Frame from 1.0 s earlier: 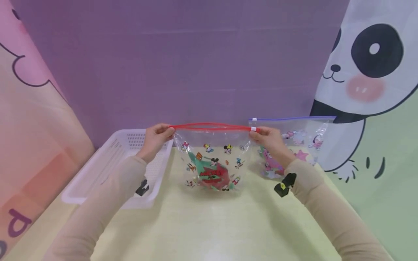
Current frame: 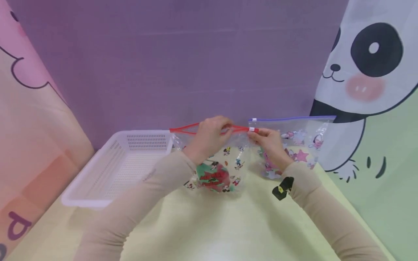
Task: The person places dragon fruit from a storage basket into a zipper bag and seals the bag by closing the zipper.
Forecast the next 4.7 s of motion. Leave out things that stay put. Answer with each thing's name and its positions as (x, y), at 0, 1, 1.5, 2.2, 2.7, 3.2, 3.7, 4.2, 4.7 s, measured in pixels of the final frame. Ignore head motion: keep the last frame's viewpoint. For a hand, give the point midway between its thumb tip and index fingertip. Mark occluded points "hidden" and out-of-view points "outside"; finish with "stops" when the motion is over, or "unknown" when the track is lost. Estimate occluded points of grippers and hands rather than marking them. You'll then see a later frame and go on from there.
left hand: (233, 128) (255, 133) (252, 135) (245, 136) (246, 137) (243, 140) (239, 143) (234, 141) (228, 140)

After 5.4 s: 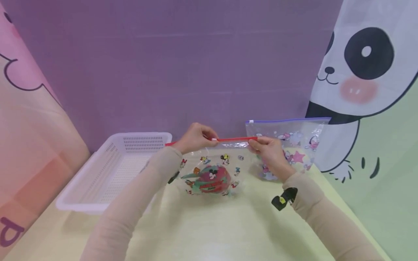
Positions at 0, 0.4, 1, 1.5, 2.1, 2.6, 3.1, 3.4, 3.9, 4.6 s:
left hand: (219, 142) (215, 143) (207, 144) (201, 145) (194, 146) (192, 145) (191, 147) (189, 148) (185, 149) (180, 149)

